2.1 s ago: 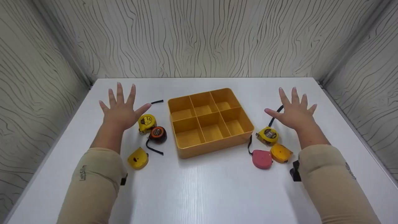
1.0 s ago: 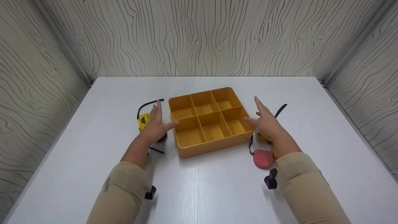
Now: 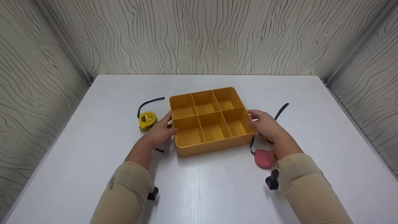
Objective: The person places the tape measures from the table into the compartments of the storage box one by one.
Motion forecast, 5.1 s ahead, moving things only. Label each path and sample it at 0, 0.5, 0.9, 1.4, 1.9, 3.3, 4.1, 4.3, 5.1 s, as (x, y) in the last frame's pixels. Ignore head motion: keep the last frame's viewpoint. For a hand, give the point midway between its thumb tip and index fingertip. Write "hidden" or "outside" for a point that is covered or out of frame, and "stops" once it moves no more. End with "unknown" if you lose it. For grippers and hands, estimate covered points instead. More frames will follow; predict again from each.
yellow six-compartment storage box: (210, 119) (210, 122) (210, 127) (210, 131) stops
right hand: (251, 122) (250, 126) (250, 128) (250, 133) (250, 132) (279, 130) (273, 138) (273, 139) (277, 140)

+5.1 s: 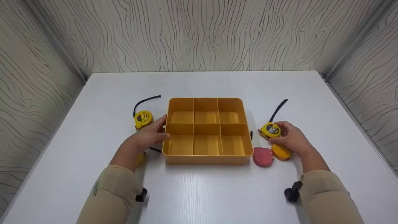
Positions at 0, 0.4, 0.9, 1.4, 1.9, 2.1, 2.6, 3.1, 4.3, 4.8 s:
yellow tape measure with black strap: (271, 131) (273, 125) (275, 118) (277, 109) (275, 100) (273, 96) (269, 83) (255, 83) (237, 105) (238, 112)
right hand: (275, 137) (278, 132) (281, 124) (282, 115) (280, 106) (278, 102) (274, 90) (260, 90) (243, 112) (243, 119)

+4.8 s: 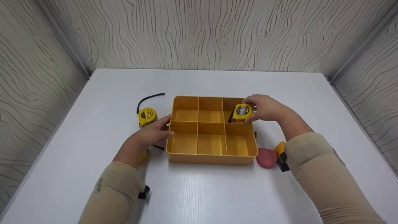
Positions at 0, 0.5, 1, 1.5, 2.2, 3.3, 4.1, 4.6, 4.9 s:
yellow tape measure with black strap: (243, 112) (243, 113) (233, 115) stops
right hand: (248, 119) (248, 119) (251, 116) (251, 114) (268, 112) (297, 137) (290, 152) (287, 156) (287, 154)

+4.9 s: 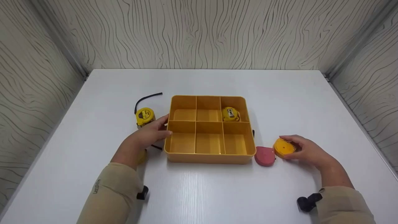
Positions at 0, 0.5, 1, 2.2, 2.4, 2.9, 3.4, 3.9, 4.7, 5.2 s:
orange-yellow tape measure: (284, 147) (282, 142) (281, 140) (282, 126) (283, 124) (276, 121) (267, 121) (257, 124) (244, 134) (245, 135)
right hand: (285, 152) (284, 145) (285, 145) (287, 131) (287, 130) (280, 127) (270, 127) (260, 130) (248, 141) (249, 142)

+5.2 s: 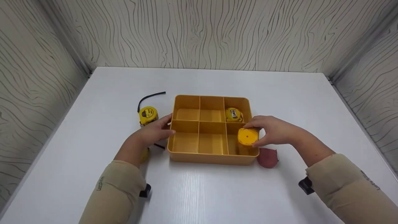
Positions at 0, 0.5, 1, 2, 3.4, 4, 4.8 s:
orange-yellow tape measure: (248, 136) (249, 136) (236, 144) stops
pink tape measure: (268, 158) (268, 158) (268, 158) (268, 158) (268, 158) (267, 155) (270, 145)
right hand: (251, 143) (252, 143) (254, 141) (267, 137) (272, 162) (271, 161) (274, 151)

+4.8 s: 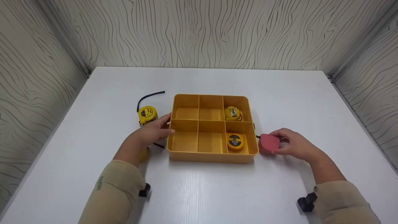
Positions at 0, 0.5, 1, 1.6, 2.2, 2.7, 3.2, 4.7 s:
pink tape measure: (269, 144) (271, 135) (272, 125) (270, 117) (265, 104) (251, 99) (233, 99) (223, 110)
right hand: (274, 149) (274, 141) (276, 132) (275, 124) (270, 110) (256, 105) (239, 106) (228, 117)

